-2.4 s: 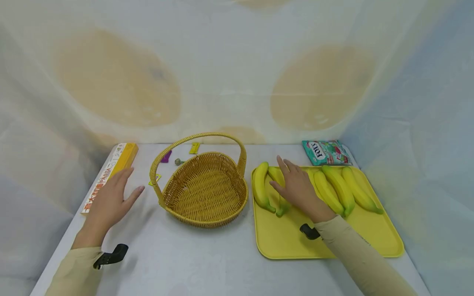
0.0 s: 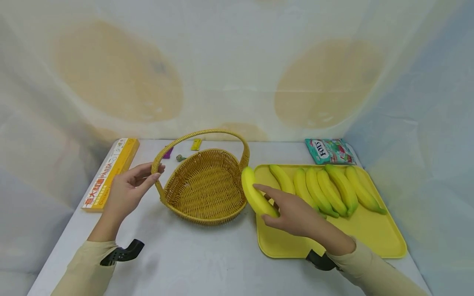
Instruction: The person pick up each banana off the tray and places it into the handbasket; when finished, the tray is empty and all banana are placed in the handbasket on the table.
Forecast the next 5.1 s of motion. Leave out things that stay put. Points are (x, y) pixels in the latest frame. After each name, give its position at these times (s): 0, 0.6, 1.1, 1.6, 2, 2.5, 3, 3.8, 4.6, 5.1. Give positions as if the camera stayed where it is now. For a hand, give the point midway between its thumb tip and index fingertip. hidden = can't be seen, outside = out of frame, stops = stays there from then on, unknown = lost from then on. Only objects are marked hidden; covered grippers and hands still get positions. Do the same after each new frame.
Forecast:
yellow banana: (254, 196) (215, 182) (192, 193) (187, 196) (187, 197) stops
yellow banana: (303, 191) (303, 191) (303, 191) (303, 191) (303, 191) (303, 191) (303, 191) (300, 189) (286, 187) (244, 188)
right hand: (259, 200) (220, 187) (196, 195) (190, 200) (193, 198) (218, 191) (269, 184) (300, 191) (288, 193) (247, 194)

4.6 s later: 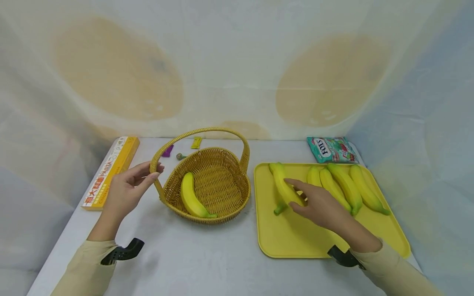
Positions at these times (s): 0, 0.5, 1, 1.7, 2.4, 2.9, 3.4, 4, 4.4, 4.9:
yellow banana: (285, 188) (241, 189) (211, 179) (202, 192) (204, 195) stops
yellow banana: (314, 178) (314, 178) (314, 178) (314, 178) (314, 178) (314, 178) (314, 178) (312, 189) (305, 185) (267, 191)
right hand: (288, 193) (247, 193) (215, 182) (205, 192) (210, 188) (251, 190) (311, 184) (314, 190) (308, 190) (275, 199)

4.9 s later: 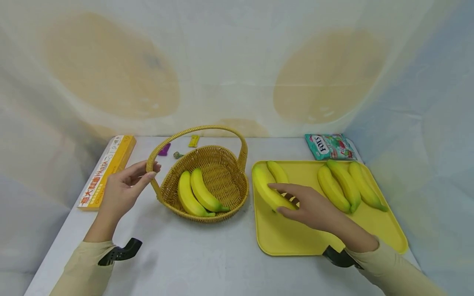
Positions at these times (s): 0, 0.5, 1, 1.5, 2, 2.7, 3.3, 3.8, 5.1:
yellow banana: (267, 191) (223, 177) (210, 180) (211, 184) stops
yellow banana: (331, 189) (331, 189) (331, 189) (331, 189) (331, 189) (331, 189) (324, 180) (321, 186) (215, 185)
right hand: (273, 198) (229, 180) (212, 179) (212, 184) (215, 181) (262, 187) (322, 181) (321, 183) (218, 187)

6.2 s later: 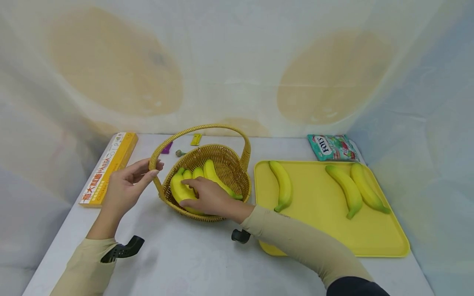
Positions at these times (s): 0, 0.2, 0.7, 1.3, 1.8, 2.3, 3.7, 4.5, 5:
yellow banana: (367, 189) (367, 189) (367, 189) (367, 189) (367, 189) (365, 176) (302, 185) (212, 179) (197, 188)
right hand: (182, 193) (188, 191) (230, 191) (318, 181) (346, 181) (361, 179) (302, 186) (211, 178) (197, 188)

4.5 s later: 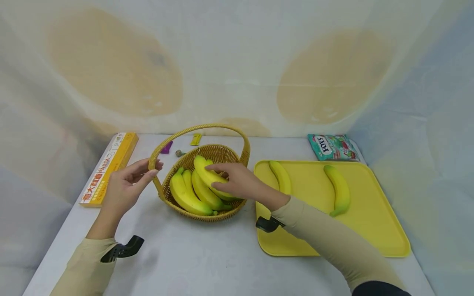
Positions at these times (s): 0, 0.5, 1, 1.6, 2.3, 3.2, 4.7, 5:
yellow banana: (341, 189) (341, 189) (341, 189) (341, 189) (341, 189) (341, 187) (227, 171) (218, 174)
yellow banana: (210, 178) (196, 187) (199, 188) (204, 190) stops
right hand: (210, 178) (197, 188) (203, 186) (227, 186) (307, 179) (337, 182) (222, 170) (214, 171)

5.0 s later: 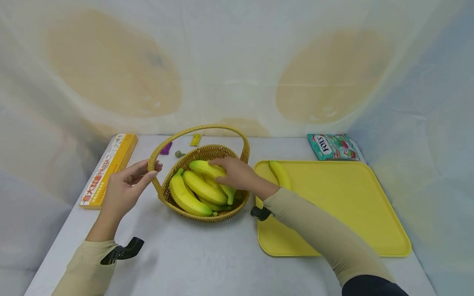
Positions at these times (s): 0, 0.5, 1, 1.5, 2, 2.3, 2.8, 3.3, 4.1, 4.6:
yellow banana: (284, 179) (284, 179) (284, 179) (284, 179) (284, 179) (284, 179) (287, 184) (287, 185) (268, 192) (218, 173)
yellow banana: (217, 174) (214, 177) (217, 177) (221, 175) (227, 173) stops
right hand: (213, 171) (210, 175) (213, 174) (220, 172) (247, 178) (271, 177) (283, 177) (284, 177) (258, 184) (217, 169)

